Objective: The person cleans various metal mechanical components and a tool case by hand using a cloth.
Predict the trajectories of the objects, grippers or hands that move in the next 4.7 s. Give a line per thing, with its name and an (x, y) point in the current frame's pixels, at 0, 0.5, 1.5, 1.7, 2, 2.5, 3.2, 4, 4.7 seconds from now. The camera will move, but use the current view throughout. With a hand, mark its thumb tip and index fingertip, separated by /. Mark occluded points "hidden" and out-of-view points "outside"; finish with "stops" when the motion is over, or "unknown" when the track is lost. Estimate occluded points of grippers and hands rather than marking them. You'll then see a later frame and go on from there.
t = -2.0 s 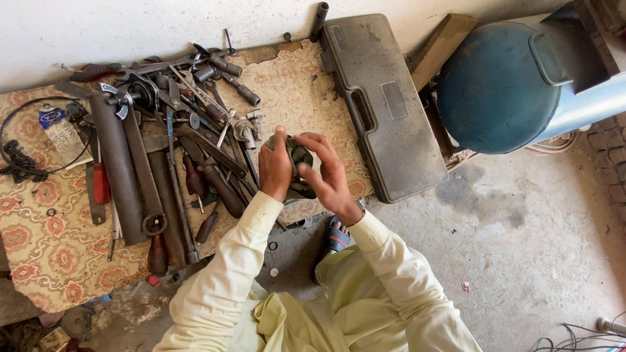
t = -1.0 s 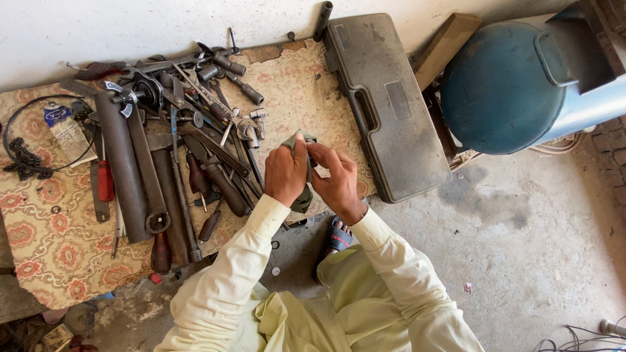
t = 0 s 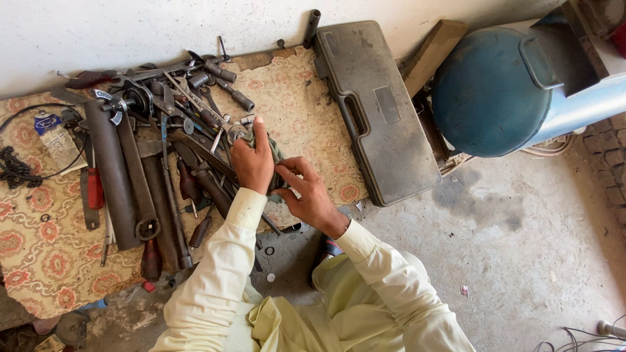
green cloth rag: (273, 156) (271, 137) (293, 183) (292, 181) (296, 179) (294, 184) (284, 164) (281, 166) (297, 179)
short dark metal socket: (275, 180) (304, 176) (301, 159) (300, 156) (299, 150) (297, 157) (294, 154) (284, 169) (308, 159)
left hand: (260, 121)/(260, 150) (243, 119)/(250, 110) (288, 132)/(300, 162) (290, 132)/(303, 161) (287, 133)/(298, 159) (284, 131)/(288, 162) (256, 128)/(282, 136) (261, 128)/(277, 142) (295, 135)/(307, 155)
right hand: (274, 192)/(274, 166) (309, 162)/(299, 163) (291, 184)/(285, 154) (301, 166)/(290, 151) (304, 151)/(308, 142) (296, 171)/(291, 143) (291, 172)/(296, 142) (285, 191)/(282, 158) (303, 171)/(306, 147)

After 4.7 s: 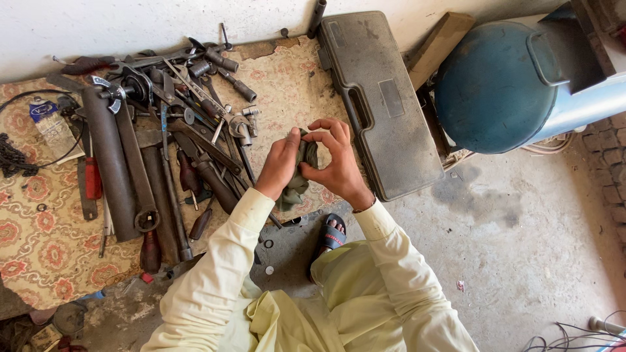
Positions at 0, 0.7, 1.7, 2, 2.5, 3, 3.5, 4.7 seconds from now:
green cloth rag: (296, 174) (294, 171) (295, 176) (298, 175) (310, 168) (311, 169) (308, 169) (291, 152)
short dark metal socket: (309, 154) (305, 150) (319, 128) (316, 93) (297, 37) (299, 34) stops
long stepped metal socket: (239, 86) (239, 86) (239, 86) (239, 86) (239, 86) (239, 86) (234, 84) (325, 134)
left hand: (295, 128)/(308, 149) (298, 129)/(293, 153) (288, 135)/(288, 167) (293, 135)/(290, 166) (305, 136)/(303, 163) (306, 134)/(305, 163) (301, 132)/(302, 158) (260, 120)/(286, 121)
right hand: (304, 166)/(307, 141) (298, 162)/(312, 146) (328, 126)/(326, 115) (320, 102)/(325, 86) (313, 35)/(305, 30) (313, 28)/(313, 28) (250, 96)/(245, 96) (336, 132)/(329, 144)

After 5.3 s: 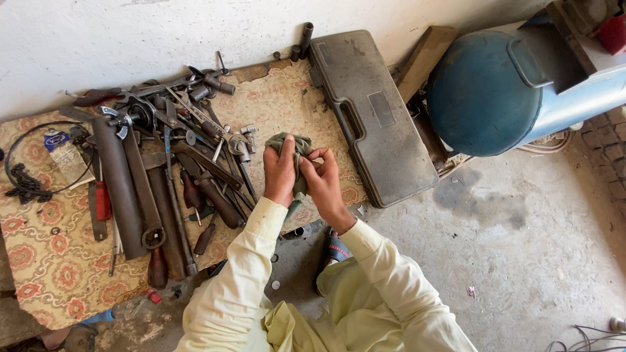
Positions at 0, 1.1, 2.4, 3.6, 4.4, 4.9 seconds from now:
green cloth rag: (298, 161) (278, 186) (266, 166) (285, 166) (295, 167) (289, 164)
long stepped metal socket: (313, 159) (291, 162) (296, 142) (292, 146) (299, 140) (290, 139)
left hand: (291, 137)/(298, 146) (281, 146)/(276, 157) (227, 130)/(265, 137) (287, 139)/(288, 156) (291, 140)/(306, 134) (287, 139)/(294, 139)
right hand: (303, 161)/(309, 159) (306, 158)/(296, 161) (322, 142)/(312, 149) (305, 157)/(306, 163) (322, 146)/(316, 157) (309, 151)/(301, 159)

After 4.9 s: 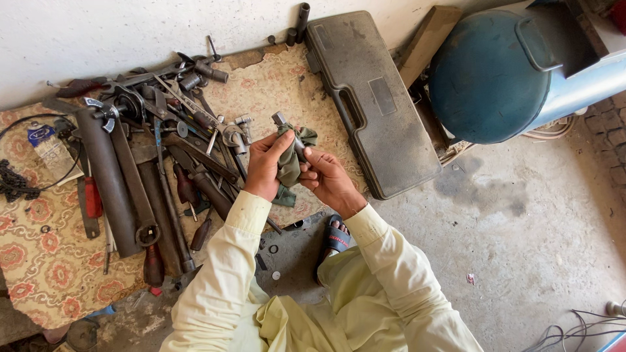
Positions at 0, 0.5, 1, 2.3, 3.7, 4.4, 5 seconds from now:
green cloth rag: (291, 161) (289, 168) (287, 172) (294, 171) (287, 173) (285, 172) (274, 151)
long stepped metal socket: (291, 136) (288, 137) (299, 134) (292, 137) (299, 155) (328, 142) (318, 143)
left hand: (288, 136)/(295, 135) (283, 131)/(292, 139) (292, 138)/(295, 140) (278, 131)/(297, 151) (282, 134)/(287, 139) (284, 144)/(293, 130) (239, 125)/(260, 112)
right hand: (311, 148)/(303, 156) (308, 147)/(302, 153) (305, 154)/(304, 141) (334, 140)/(324, 135) (310, 154)/(314, 154) (358, 122)/(347, 132) (348, 126)/(338, 134)

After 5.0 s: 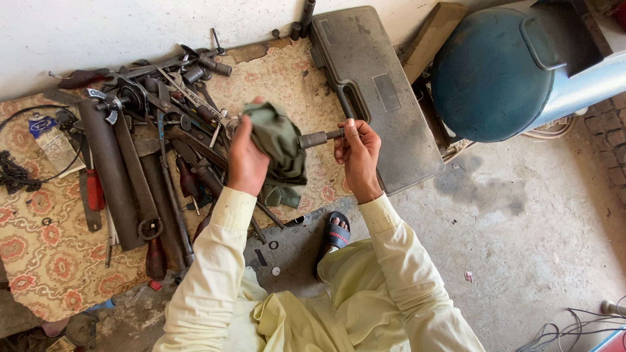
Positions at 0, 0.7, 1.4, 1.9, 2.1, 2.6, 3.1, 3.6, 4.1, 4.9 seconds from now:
green cloth rag: (278, 145) (294, 161) (301, 169) (302, 167) (301, 169) (302, 168) (302, 167) (300, 166) stops
long stepped metal socket: (322, 137) (303, 142) (319, 141) (326, 137) (324, 140) (324, 138) (327, 137) (327, 139) (322, 141) (328, 140)
left hand: (242, 117)/(264, 105) (286, 137)/(286, 122) (307, 154)/(304, 139) (300, 144)/(303, 138) (296, 142)/(299, 138) (295, 142)/(298, 137) (294, 141)/(297, 136) (290, 136)/(295, 133) stops
right hand: (352, 121)/(342, 128) (328, 133)/(324, 135) (321, 143)/(320, 132) (315, 146)/(319, 133) (317, 151)/(312, 133) (314, 152)/(313, 133) (311, 150)/(314, 134) (314, 149)/(316, 133) (314, 153)/(312, 134) (313, 143)/(319, 140)

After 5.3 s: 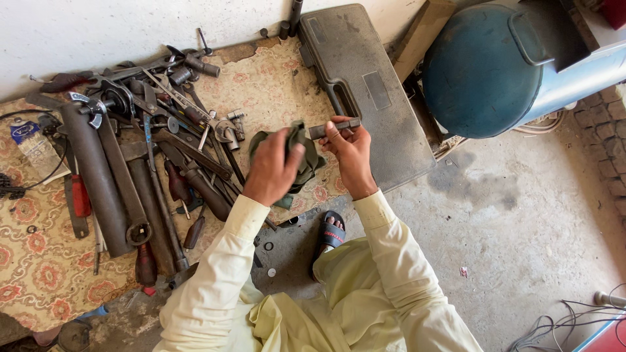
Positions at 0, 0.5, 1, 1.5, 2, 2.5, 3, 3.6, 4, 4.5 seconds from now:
green cloth rag: (298, 156) (291, 147) (303, 146) (290, 171) (240, 124) (298, 154) (291, 141) (242, 129) (285, 154) (278, 152)
long stepped metal socket: (333, 128) (332, 128) (320, 146) (312, 150) (314, 157) (322, 148) (311, 152) (297, 146) (296, 136) (288, 138)
left hand: (302, 150)/(290, 134) (282, 151)/(280, 140) (307, 143)/(292, 139) (282, 128)/(293, 144) (230, 116)/(216, 99) (296, 139)/(282, 144) (294, 144)/(292, 140) (250, 128)/(233, 115) (289, 145)/(288, 127) (289, 137)/(276, 126)
right hand: (330, 125)/(330, 122) (338, 123)/(339, 115) (311, 145)/(313, 140) (295, 157)/(313, 144) (299, 161)/(301, 158) (311, 148)/(303, 143) (303, 145)/(303, 153) (304, 149)/(300, 142) (303, 145)/(297, 131) (297, 153)/(301, 147)

